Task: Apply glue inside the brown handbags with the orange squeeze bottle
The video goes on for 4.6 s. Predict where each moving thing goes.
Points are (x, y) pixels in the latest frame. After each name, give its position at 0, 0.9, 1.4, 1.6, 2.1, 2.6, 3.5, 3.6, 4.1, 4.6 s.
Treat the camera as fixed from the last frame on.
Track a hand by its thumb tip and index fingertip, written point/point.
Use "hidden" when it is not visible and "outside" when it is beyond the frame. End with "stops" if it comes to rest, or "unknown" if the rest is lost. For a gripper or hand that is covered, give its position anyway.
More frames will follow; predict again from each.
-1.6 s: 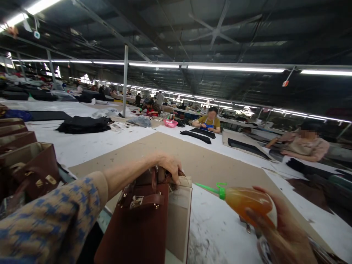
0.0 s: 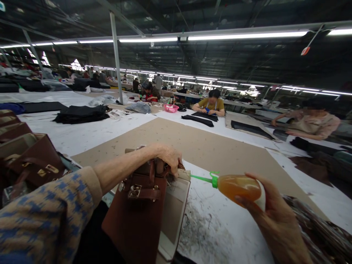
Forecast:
orange squeeze bottle: (240, 191) (231, 215) (231, 213) (236, 210) (225, 227) (219, 246) (208, 194) (208, 192) (199, 192) (198, 195)
brown handbag: (147, 211) (146, 211) (146, 210) (146, 212) (146, 214) (147, 212) (151, 179) (151, 179) (150, 181) (145, 189)
left hand: (176, 176)/(175, 176) (173, 175)/(175, 175) (172, 176)/(175, 176) (172, 177)/(175, 176) (172, 178)/(174, 177) (172, 180)/(174, 179) (170, 166)/(173, 162) (170, 166)/(174, 162) (171, 169)/(172, 167) unknown
right hand: (239, 191)/(246, 175) (232, 214)/(234, 195) (233, 216)/(235, 195) (234, 213)/(239, 193) (226, 229)/(229, 209) (221, 253)/(221, 225) (207, 196)/(214, 183) (207, 195)/(213, 182) (201, 195)/(201, 182) (197, 197)/(201, 186)

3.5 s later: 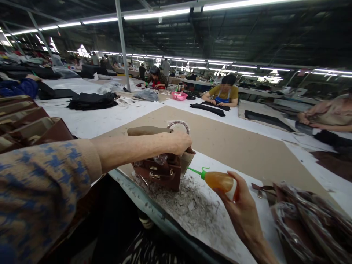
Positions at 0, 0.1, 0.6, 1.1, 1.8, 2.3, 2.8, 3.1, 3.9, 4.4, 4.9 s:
orange squeeze bottle: (220, 183) (221, 182) (210, 181) (208, 183) (209, 185) (207, 189) (207, 193) (210, 192) (212, 212) (217, 216) (214, 214)
brown handbag: (161, 165) (161, 165) (160, 167) (155, 175) (147, 186) (146, 186) (144, 190) (144, 192) (141, 195) stops
right hand: (219, 186)/(227, 173) (219, 185)/(227, 173) (212, 184)/(213, 171) (207, 186)/(211, 175) (207, 185)/(212, 176) (207, 189)/(211, 181) (208, 192)/(210, 185) (211, 190)/(212, 185) (211, 207)/(211, 198) (218, 209)/(216, 199) (213, 209)/(213, 199)

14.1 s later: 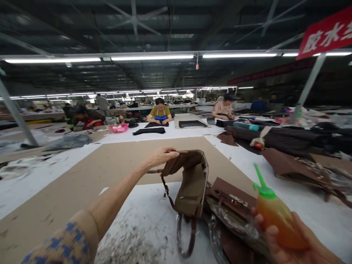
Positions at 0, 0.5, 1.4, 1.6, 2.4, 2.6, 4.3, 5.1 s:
orange squeeze bottle: (278, 219) (179, 180) (143, 164) (146, 164) (152, 166) (150, 166) (128, 188) (125, 199)
brown handbag: (188, 182) (125, 223) (111, 224) (111, 229) (124, 230) (122, 227) hidden (125, 214)
left hand: (178, 154)/(178, 158) (114, 181)/(116, 189) (111, 188)/(112, 189) (120, 189)/(126, 190) (145, 195)/(150, 186) (142, 191)/(142, 191) unknown
right hand: (277, 222)/(262, 205) (182, 174)/(172, 172) (148, 157)/(144, 156) (152, 157)/(146, 157) (156, 161)/(153, 158) (155, 160)/(151, 158) (126, 176)/(133, 172) (127, 183)/(128, 185)

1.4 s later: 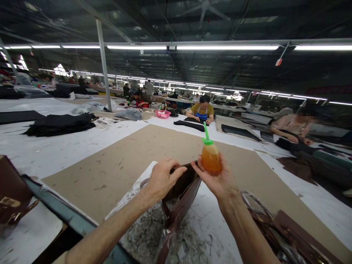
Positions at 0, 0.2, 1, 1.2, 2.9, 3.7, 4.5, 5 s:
orange squeeze bottle: (211, 158) (215, 160) (221, 164) (219, 163) (205, 176) (209, 186) (244, 206) (233, 201)
brown handbag: (180, 197) (182, 201) (186, 207) (184, 203) hidden (178, 192) (144, 221) (146, 223)
left hand: (183, 167)/(179, 168) (198, 173)/(197, 175) (208, 187)/(209, 181) (202, 182)/(201, 182) unknown
right hand: (218, 153)/(213, 151) (222, 155)/(216, 152) (227, 161)/(224, 156) (227, 160)/(222, 156) (214, 165)/(206, 163) (216, 173)/(207, 173) (244, 207)/(241, 187) (227, 216)/(238, 182)

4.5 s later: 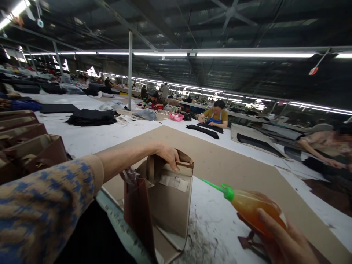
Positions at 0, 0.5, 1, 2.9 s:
orange squeeze bottle: (256, 210) (244, 201) (234, 197) (243, 218)
brown handbag: (159, 205) (160, 208) (160, 207) (163, 211)
left hand: (179, 171)/(176, 170) (182, 177)/(177, 175) (181, 177)/(176, 175) (185, 183)/(183, 182)
right hand: (255, 209)/(254, 194) (238, 212)/(251, 186) (233, 205)/(239, 186) (239, 220)/(242, 202)

